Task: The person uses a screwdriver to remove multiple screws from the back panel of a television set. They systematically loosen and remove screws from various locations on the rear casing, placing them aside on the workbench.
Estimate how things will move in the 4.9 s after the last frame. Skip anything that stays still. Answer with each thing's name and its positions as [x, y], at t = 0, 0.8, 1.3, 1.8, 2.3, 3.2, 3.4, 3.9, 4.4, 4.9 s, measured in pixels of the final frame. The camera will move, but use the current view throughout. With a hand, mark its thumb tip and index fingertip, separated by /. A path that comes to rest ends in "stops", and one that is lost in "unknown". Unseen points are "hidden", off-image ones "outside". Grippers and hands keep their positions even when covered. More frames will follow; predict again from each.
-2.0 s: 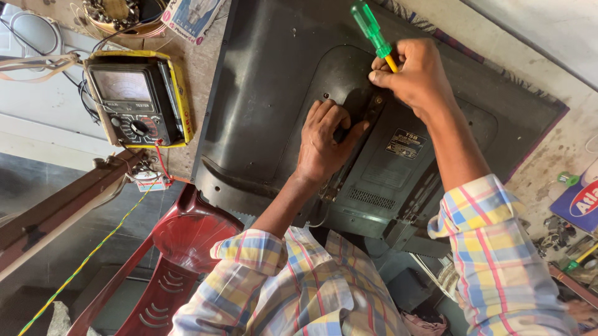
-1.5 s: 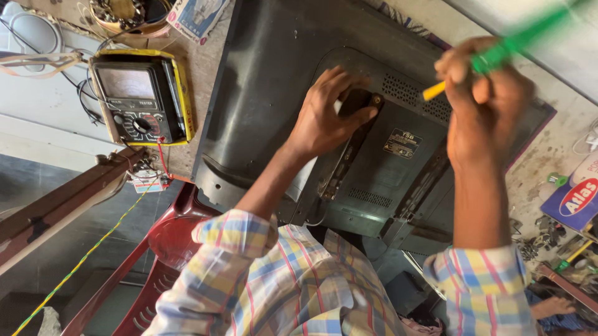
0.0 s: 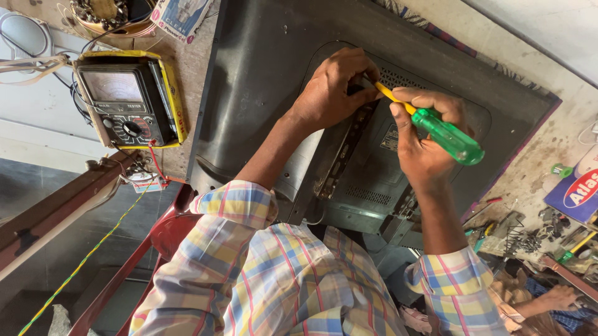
green-handled screwdriver with yellow shaft: [427, 121] [423, 116] [427, 107] [416, 127] [413, 118] [423, 98] [435, 82] [442, 88] [435, 85] [446, 92]
left hand: [378, 93]/[374, 82] [380, 94]/[381, 79] [378, 90]/[377, 76] [376, 94]/[372, 75] [378, 93]/[377, 76] [287, 146]/[299, 138] [285, 153]/[297, 144] [300, 161]/[311, 154] [335, 118]/[328, 110] [339, 113]/[328, 110]
right hand: [395, 102]/[416, 98] [387, 107]/[408, 87] [381, 90]/[398, 79] [377, 97]/[393, 101] [398, 135]/[443, 94] [428, 97]/[476, 67] [429, 91]/[483, 70] [429, 83]/[487, 69] [425, 75]/[483, 61] [427, 72]/[497, 65]

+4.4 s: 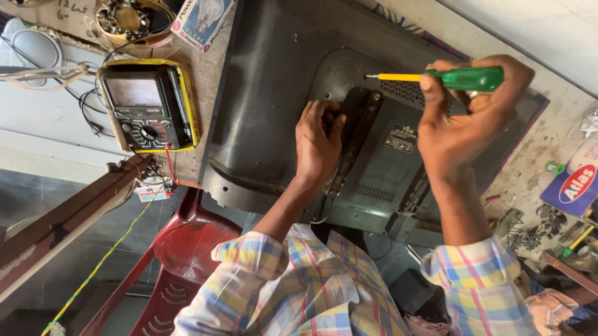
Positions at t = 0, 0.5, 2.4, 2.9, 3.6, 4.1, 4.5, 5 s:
green-handled screwdriver with yellow shaft: [436, 77] [446, 83] hidden hidden [482, 111] [483, 262] [452, 275] [433, 281]
left hand: [342, 116]/[336, 109] [345, 113]/[336, 110] [352, 90]/[341, 82] [331, 109]/[329, 104] [358, 193]/[366, 187] [371, 235]/[373, 230] [359, 234]/[364, 234] [347, 233]/[355, 231]
right hand: [427, 70]/[477, 54] [428, 68]/[489, 57] unknown

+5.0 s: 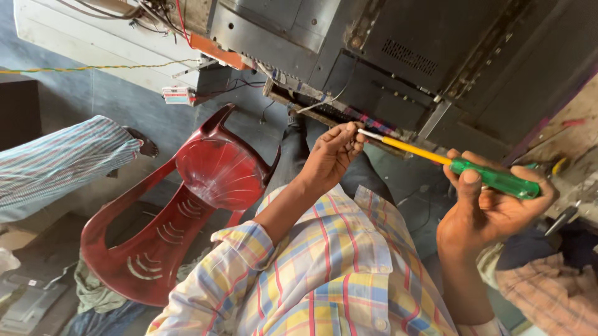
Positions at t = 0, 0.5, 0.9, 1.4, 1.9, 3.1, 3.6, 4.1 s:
green-handled screwdriver with yellow shaft: [458, 165] [468, 171] [461, 195] [462, 213] [437, 180] [482, 123] [485, 128] [489, 133]
left hand: [348, 124]/[359, 124] [359, 120]/[374, 118] [377, 133]/[384, 135] [403, 131]/[402, 137] [400, 114]/[410, 116] unknown
right hand: [469, 170]/[514, 171] [481, 175]/[508, 180] [470, 202]/[493, 210] [458, 220]/[478, 233] [423, 186]/[442, 196] [465, 119]/[495, 122] unknown

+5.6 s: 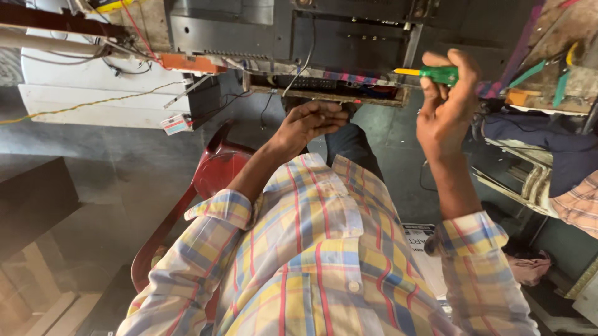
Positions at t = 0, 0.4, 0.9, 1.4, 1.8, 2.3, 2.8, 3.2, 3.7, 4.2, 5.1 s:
green-handled screwdriver with yellow shaft: [429, 73] [427, 78] [415, 105] [360, 101] [334, 76] [333, 76] [309, 92] [305, 90] [287, 92] [273, 56] [247, 57]
left hand: [320, 115]/[336, 108] [316, 101]/[340, 103] [311, 105]/[325, 99] [299, 80]/[301, 80] [291, 71]/[297, 76] [285, 67]/[293, 77] [291, 65]/[296, 70] [273, 69]/[299, 65] [280, 80]/[296, 62] [285, 79]/[295, 57] [286, 76]/[287, 48]
right hand: [425, 70]/[449, 52] [425, 76]/[447, 68] [419, 111]/[457, 98] [364, 105]/[396, 87] [337, 81]/[363, 62] [337, 82]/[362, 66] [312, 99]/[322, 85] [308, 97]/[319, 85] [290, 100]/[290, 92] [276, 62]/[275, 42] [256, 63]/[242, 43]

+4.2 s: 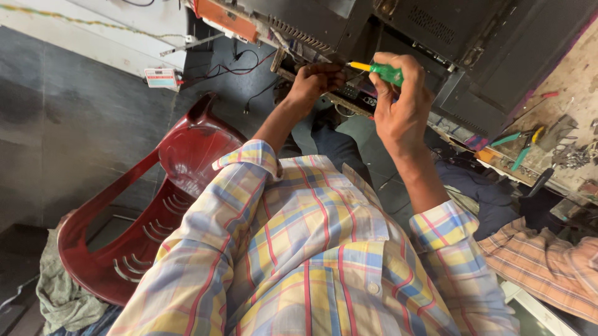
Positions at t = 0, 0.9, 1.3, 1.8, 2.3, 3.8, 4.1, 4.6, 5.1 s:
green-handled screwdriver with yellow shaft: [377, 69] [353, 59] [354, 53] [358, 65] [354, 60] [363, 56] [373, 56] [380, 59] [443, 62]
left hand: [327, 82]/[343, 65] [331, 81]/[341, 54] [332, 80]/[340, 54] [330, 81]/[339, 61] [332, 78]/[338, 58] [324, 79]/[333, 66] [308, 66]/[332, 64] [322, 73]/[341, 63] [337, 59]/[345, 54]
right hand: [372, 75]/[391, 59] [353, 67]/[363, 45] [362, 58]/[370, 41] [364, 61]/[378, 57] [353, 54]/[368, 50] [359, 68]/[384, 39] [373, 55]/[392, 35] [378, 61]/[395, 45] [452, 65]/[499, 61]

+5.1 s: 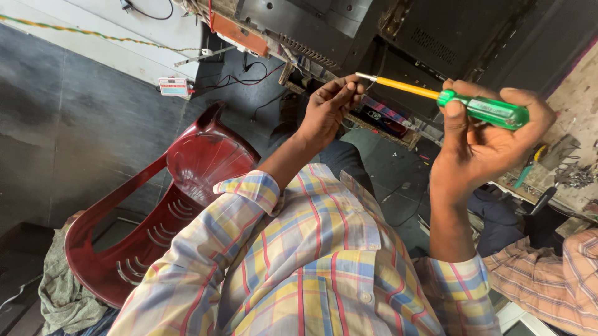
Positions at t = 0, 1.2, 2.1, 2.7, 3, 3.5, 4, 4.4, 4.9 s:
green-handled screwdriver with yellow shaft: [448, 98] [440, 92] [404, 65] [420, 46] [421, 57] [407, 52] [409, 55] [407, 62] [402, 54]
left hand: [347, 85]/[355, 81] [349, 66]/[365, 62] [353, 75]/[359, 72] [394, 60]/[395, 44] [386, 71]/[388, 53] [342, 25]/[346, 31] [317, 103]/[326, 99] [324, 105]/[335, 99] [329, 102]/[340, 101]
right hand: [455, 101]/[499, 100] [448, 91]/[488, 92] [397, 70]/[443, 45] [401, 61]/[468, 15] [398, 58]/[448, 24] [397, 56]/[447, 17] [388, 48]/[449, 13] [388, 53]/[437, 31] [378, 54]/[443, 17]

